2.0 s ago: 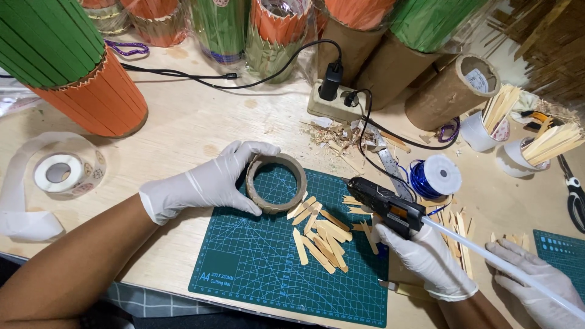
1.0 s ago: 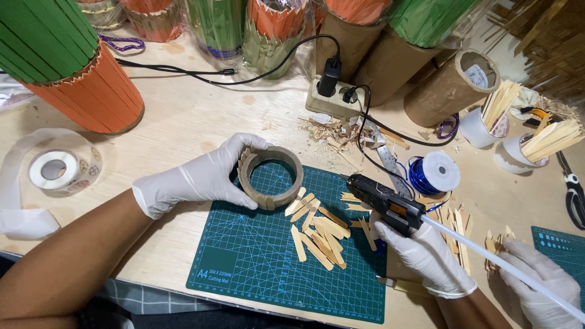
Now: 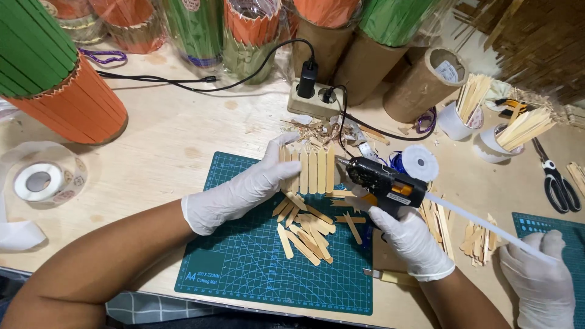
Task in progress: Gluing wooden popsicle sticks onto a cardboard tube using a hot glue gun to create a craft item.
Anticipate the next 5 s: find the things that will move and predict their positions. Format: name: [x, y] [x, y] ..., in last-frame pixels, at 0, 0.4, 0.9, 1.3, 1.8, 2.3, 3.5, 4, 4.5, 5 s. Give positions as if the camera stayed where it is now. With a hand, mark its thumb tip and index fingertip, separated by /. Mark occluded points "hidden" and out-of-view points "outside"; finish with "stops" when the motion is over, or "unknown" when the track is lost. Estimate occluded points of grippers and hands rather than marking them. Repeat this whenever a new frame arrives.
cardboard ring with pointed wooden sticks: [310, 171] [305, 171] [309, 181] [316, 188] [325, 207] [325, 205] [308, 180] [309, 183] stops
black hot glue gun: [388, 185] [440, 153] [429, 161] [431, 157] stops
pointed wooden popsicle stick: [330, 170] [327, 171] [331, 186] [344, 194] [351, 218] [347, 219] [327, 197] [324, 201] stops
left hand: [306, 165]/[302, 134] [297, 166]/[293, 141] [299, 178]/[291, 126] [313, 195]/[288, 134] [319, 220]/[300, 157] [322, 222]/[310, 151] [316, 203]/[306, 146] [312, 205]/[307, 153] stops
right hand: [364, 202]/[364, 198] [438, 176]/[445, 151] [427, 184]/[446, 154] [340, 221]/[359, 173] [349, 233]/[351, 188] [346, 225]/[339, 194] [316, 195]/[311, 183] [318, 198]/[315, 194] [321, 199]/[319, 194] [319, 201]/[319, 199]

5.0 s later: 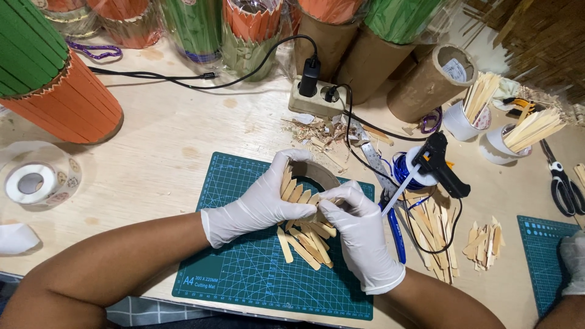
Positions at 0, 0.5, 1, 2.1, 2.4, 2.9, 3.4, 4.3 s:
cardboard ring with pointed wooden sticks: [311, 186] [310, 182] [304, 173] [306, 175] [306, 174] [307, 175] [307, 173] [308, 170]
black hot glue gun: [438, 164] [438, 164] [438, 164] [380, 196] [369, 197] [376, 201] [369, 206] [364, 204]
pointed wooden popsicle stick: [327, 205] [331, 218] hidden hidden hidden hidden hidden hidden
left hand: [314, 210]/[310, 157] [311, 198]/[305, 152] [302, 186]/[293, 139] [305, 187]/[297, 141] [304, 183]/[298, 142] [303, 184]/[297, 136] [305, 189]/[297, 137] [304, 184]/[298, 134]
right hand: [320, 204]/[319, 202] [318, 218]/[317, 213] [374, 194]/[367, 185] [367, 220]/[364, 198] [352, 216]/[342, 192] [357, 219]/[347, 209] [350, 222]/[347, 190] [348, 225]/[347, 215]

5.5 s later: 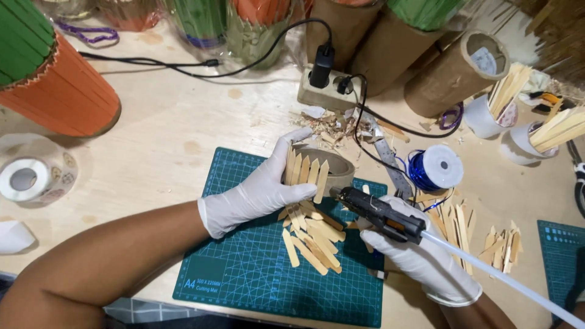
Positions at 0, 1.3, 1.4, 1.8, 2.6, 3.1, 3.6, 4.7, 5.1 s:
black hot glue gun: [384, 215] [383, 214] [383, 214] [383, 214] [382, 215] [377, 221] [457, 163] [465, 171] [465, 171]
pointed wooden popsicle stick: hidden hidden hidden hidden hidden hidden hidden [331, 251] [358, 208]
right hand: [362, 232]/[359, 216] [362, 232]/[361, 222] [361, 231]/[362, 224] [362, 229]/[359, 224] [360, 229]/[360, 226] [366, 236]/[371, 222] [454, 182]/[467, 151] [336, 268]/[328, 245] [362, 213]/[357, 183]

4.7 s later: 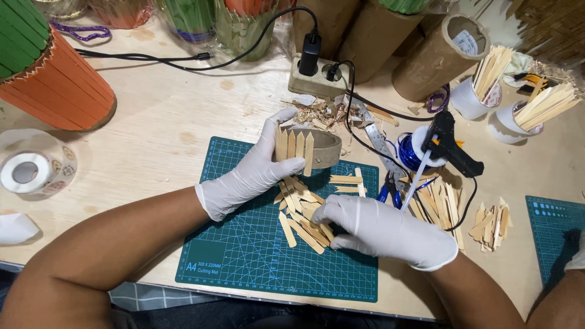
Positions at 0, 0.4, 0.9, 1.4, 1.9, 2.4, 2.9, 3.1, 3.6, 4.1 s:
cardboard ring with pointed wooden sticks: [308, 150] [311, 153] [312, 159] stops
pointed wooden popsicle stick: [325, 228] [348, 183] [338, 171] [343, 168] [333, 179] [325, 173] stops
left hand: [306, 163]/[294, 112] [307, 171]/[297, 113] [308, 174]/[300, 117] [312, 176]/[304, 119] [313, 182]/[307, 122] stops
right hand: [331, 244]/[322, 223] [352, 188]/[345, 159] [338, 164]/[335, 157] [339, 183]/[334, 151] [326, 199]/[334, 158] [317, 186]/[334, 154] [316, 186]/[329, 154] [316, 186]/[327, 153] [314, 188]/[325, 155] [313, 190]/[323, 157]

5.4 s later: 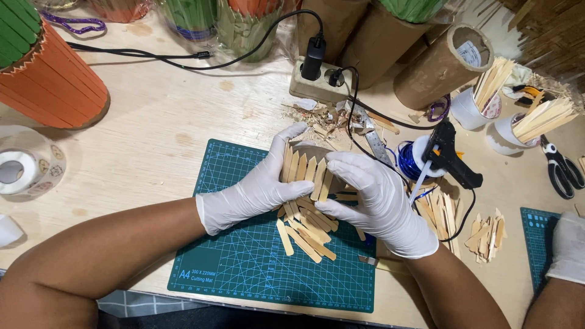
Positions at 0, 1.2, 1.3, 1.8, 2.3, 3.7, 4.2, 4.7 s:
cardboard ring with pointed wooden sticks: [314, 173] [313, 165] [313, 167] [314, 161] [321, 170] [322, 165] stops
pointed wooden popsicle stick: [326, 184] [323, 173] [323, 175] [321, 180] [332, 196] [324, 189] stops
left hand: [317, 189]/[306, 126] [310, 179]/[298, 119] [310, 181]/[298, 120] [312, 187]/[303, 133] [314, 200]/[309, 153] [313, 192]/[309, 151] stops
right hand: [314, 197]/[329, 160] [455, 178]/[445, 131] [462, 183]/[447, 140] [443, 191]/[458, 141] [333, 197]/[330, 182] [333, 186]/[329, 183] stops

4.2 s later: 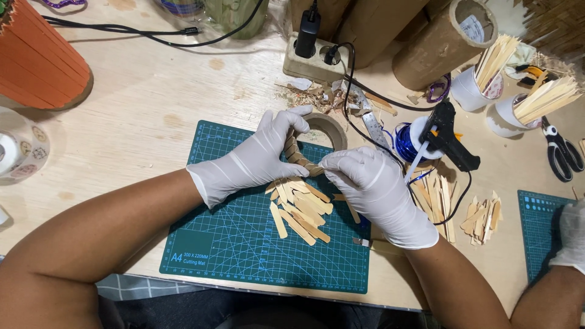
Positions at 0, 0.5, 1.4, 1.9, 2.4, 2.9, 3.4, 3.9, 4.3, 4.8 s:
cardboard ring with pointed wooden sticks: [315, 145] [316, 145] [315, 152] [307, 131] [305, 140] stops
black hot glue gun: [449, 136] [449, 136] [442, 131] [473, 119] [376, 175] [390, 174] [373, 181] stops
pointed wooden popsicle stick: [317, 170] [317, 169] [318, 164] [304, 136] [313, 142] [312, 150] stops
left hand: [308, 174]/[302, 132] [306, 174]/[300, 132] [304, 167]/[299, 109] [289, 134]/[293, 93] [300, 147]/[287, 95] [300, 159]/[290, 92] [303, 158]/[291, 92] [298, 154]/[293, 96] stops
right hand: [328, 165]/[323, 167] [328, 165]/[322, 165] [442, 155]/[452, 126] [462, 157]/[472, 115] [355, 195]/[345, 171] [364, 195]/[365, 166] [352, 202]/[354, 164] [352, 199]/[356, 165] [355, 200]/[361, 167] [353, 200]/[359, 171]

